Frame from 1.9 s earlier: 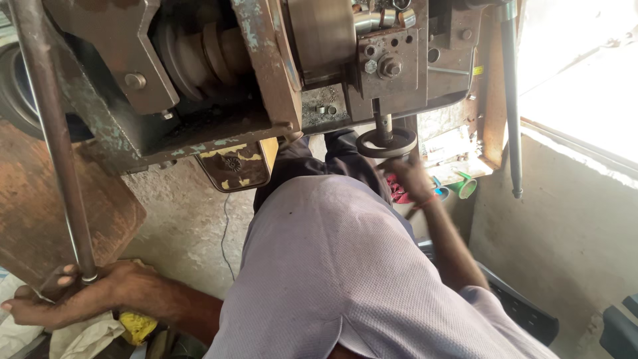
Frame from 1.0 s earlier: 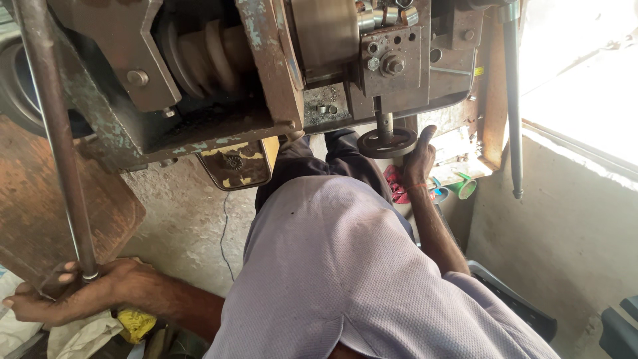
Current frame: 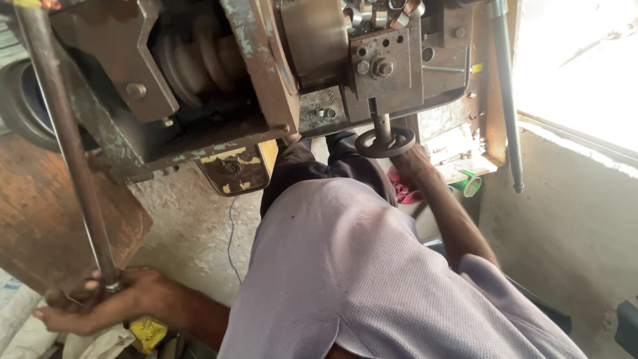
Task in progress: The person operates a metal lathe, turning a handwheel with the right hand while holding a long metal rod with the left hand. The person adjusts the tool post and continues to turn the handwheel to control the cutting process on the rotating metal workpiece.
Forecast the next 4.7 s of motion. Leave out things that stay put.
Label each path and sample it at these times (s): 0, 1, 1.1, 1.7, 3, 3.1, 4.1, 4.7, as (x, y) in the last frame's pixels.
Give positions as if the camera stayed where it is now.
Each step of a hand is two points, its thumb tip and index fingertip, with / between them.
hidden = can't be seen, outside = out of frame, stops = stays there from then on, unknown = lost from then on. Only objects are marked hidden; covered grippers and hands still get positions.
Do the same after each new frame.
left hand: (44, 314)/(53, 286) (35, 318)/(32, 291) (32, 319)/(29, 289) (31, 320)/(38, 289) (32, 321)/(46, 294) (28, 323)/(48, 294) (30, 322)/(52, 292) (47, 316)/(66, 290)
right hand: (383, 149)/(383, 137) (428, 134)/(399, 138) (432, 131)/(399, 140) (391, 149)/(384, 161) (364, 160)/(361, 158) (376, 161)/(369, 170) (353, 154)/(356, 156) (386, 160)/(377, 146)

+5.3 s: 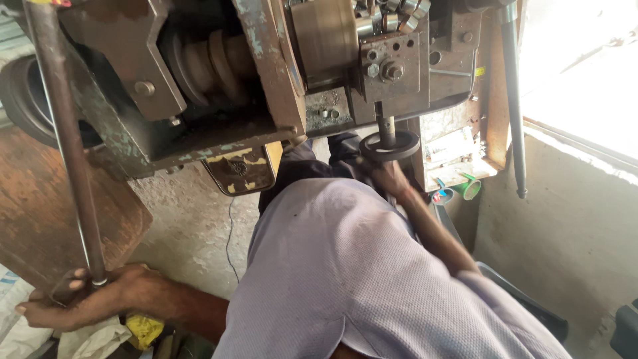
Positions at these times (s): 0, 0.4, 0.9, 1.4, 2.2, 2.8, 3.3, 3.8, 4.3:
left hand: (32, 311)/(58, 285) (35, 318)/(48, 284) (35, 315)/(53, 287) (35, 313)/(42, 282) (29, 310)/(39, 282) (34, 314)/(46, 285) (40, 314)/(44, 285) (37, 310)/(49, 283) (30, 314)/(57, 289)
right hand: (367, 156)/(367, 156) (434, 135)/(402, 147) (438, 131)/(405, 142) (400, 146)/(395, 151) (405, 154)/(396, 148) (438, 133)/(403, 142) (441, 126)/(402, 140) (410, 152)/(402, 156) (376, 149)/(375, 147)

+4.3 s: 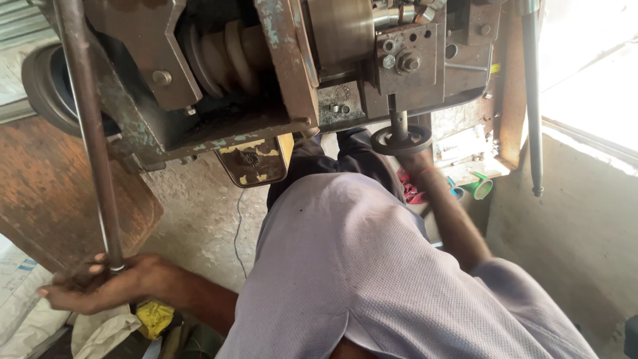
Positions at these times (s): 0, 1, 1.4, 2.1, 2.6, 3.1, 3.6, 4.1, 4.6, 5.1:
left hand: (43, 298)/(69, 275) (46, 297)/(68, 274) (50, 299)/(67, 274) (47, 296)/(68, 271) (44, 295)/(67, 273) (52, 296)/(73, 272) (59, 296)/(69, 268) (47, 294)/(69, 273) (60, 294)/(82, 270) (50, 296)/(67, 272)
right hand: (385, 146)/(384, 145) (451, 130)/(416, 138) (446, 128)/(413, 144) (368, 162)/(376, 164) (394, 162)/(385, 165) (438, 138)/(412, 140) (453, 126)/(414, 133) (373, 146)/(369, 146) (386, 146)/(387, 143) (418, 146)/(410, 137)

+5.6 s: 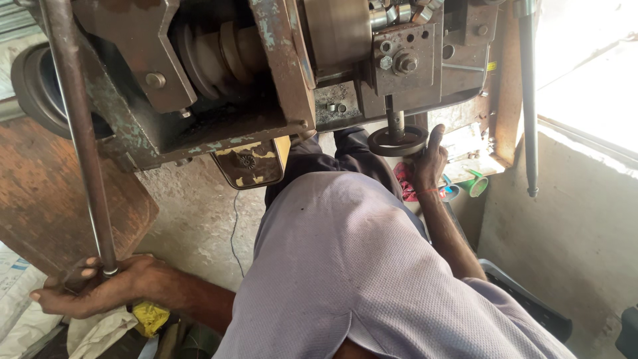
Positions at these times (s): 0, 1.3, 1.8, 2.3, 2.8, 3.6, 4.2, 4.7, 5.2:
left hand: (47, 307)/(66, 277) (44, 299)/(57, 273) (36, 300)/(57, 275) (47, 305)/(65, 277) (45, 301)/(64, 275) (38, 298)/(65, 274) (39, 303)/(59, 274) (41, 301)/(57, 277) (45, 300)/(60, 272)
right hand: (444, 127)/(411, 134) (377, 164)/(372, 163) (386, 159)/(383, 164) (423, 136)/(403, 150) (450, 123)/(410, 132) (403, 167)/(396, 172) (394, 160)/(382, 168) (435, 134)/(407, 135) (448, 122)/(409, 134)

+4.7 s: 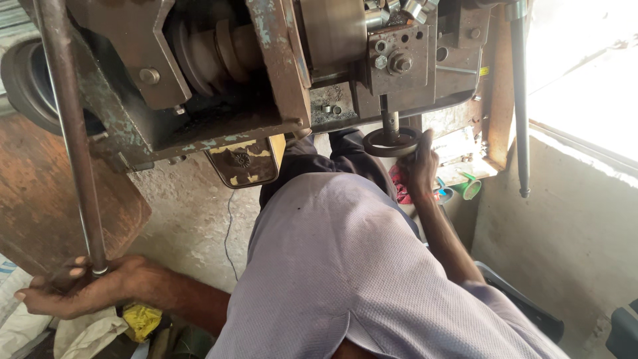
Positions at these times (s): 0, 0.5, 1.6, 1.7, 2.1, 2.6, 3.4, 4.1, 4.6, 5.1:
left hand: (30, 301)/(47, 276) (34, 299)/(50, 271) (29, 305)/(56, 280) (32, 301)/(51, 273) (32, 302)/(51, 277) (33, 301)/(50, 273) (34, 299)/(53, 275) (36, 301)/(60, 278) (33, 303)/(55, 277) (36, 304)/(51, 276)
right hand: (431, 135)/(404, 137) (444, 123)/(406, 135) (382, 152)/(377, 144) (365, 156)/(366, 152) (376, 159)/(372, 158) (442, 127)/(407, 134) (410, 159)/(403, 164) (410, 155)/(400, 154) (439, 134)/(404, 146) (444, 124)/(404, 131)

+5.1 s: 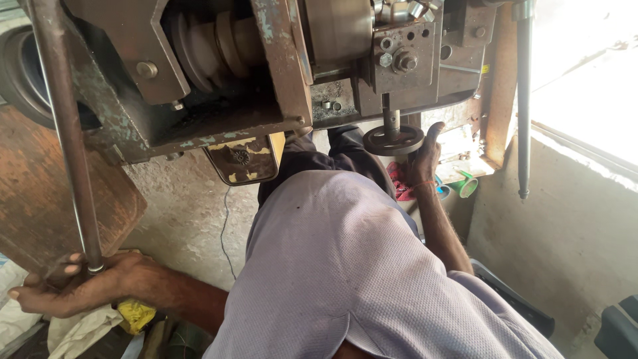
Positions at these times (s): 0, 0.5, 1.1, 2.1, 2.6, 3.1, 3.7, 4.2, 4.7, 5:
left hand: (26, 302)/(41, 273) (27, 301)/(44, 273) (25, 301)/(42, 273) (28, 300)/(46, 269) (27, 300)/(49, 273) (38, 302)/(61, 273) (22, 303)/(44, 273) (24, 302)/(44, 271) (26, 304)/(46, 273) (21, 308)/(36, 280)
right hand: (445, 123)/(405, 128) (405, 139)/(397, 136) (367, 158)/(367, 150) (443, 127)/(405, 133) (366, 146)/(363, 146) (372, 145)/(372, 140) (386, 150)/(386, 140) (443, 127)/(405, 134) (439, 131)/(403, 139) (380, 146)/(376, 154)

